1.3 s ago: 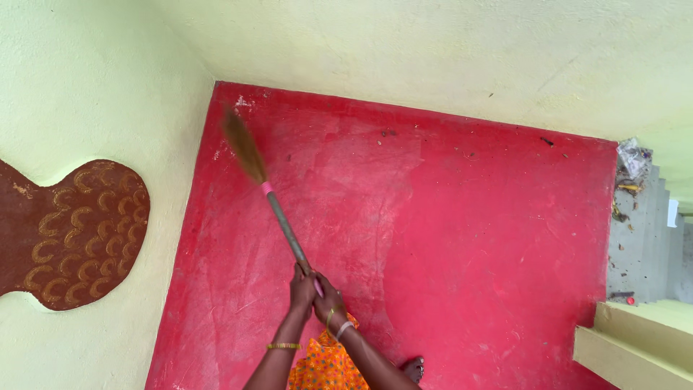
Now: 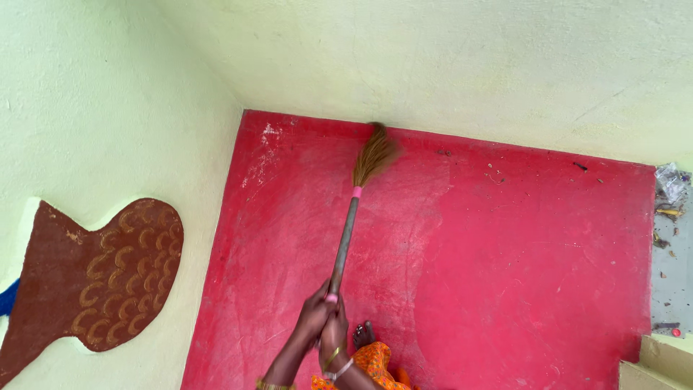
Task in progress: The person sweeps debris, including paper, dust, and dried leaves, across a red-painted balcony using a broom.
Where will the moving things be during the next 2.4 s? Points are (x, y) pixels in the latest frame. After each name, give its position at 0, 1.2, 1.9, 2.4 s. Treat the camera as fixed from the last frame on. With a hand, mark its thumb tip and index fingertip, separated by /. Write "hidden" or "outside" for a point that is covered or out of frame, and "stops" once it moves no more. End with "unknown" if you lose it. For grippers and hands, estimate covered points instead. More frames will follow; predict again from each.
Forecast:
grass broom with grey and pink handle: (354, 204) (446, 218) (550, 269) (579, 292)
left hand: (335, 303)/(329, 279) (454, 293)/(452, 292) (570, 358)/(563, 353) outside
right hand: (333, 299)/(326, 292) (452, 294)/(442, 289) (557, 367)/(547, 349) outside

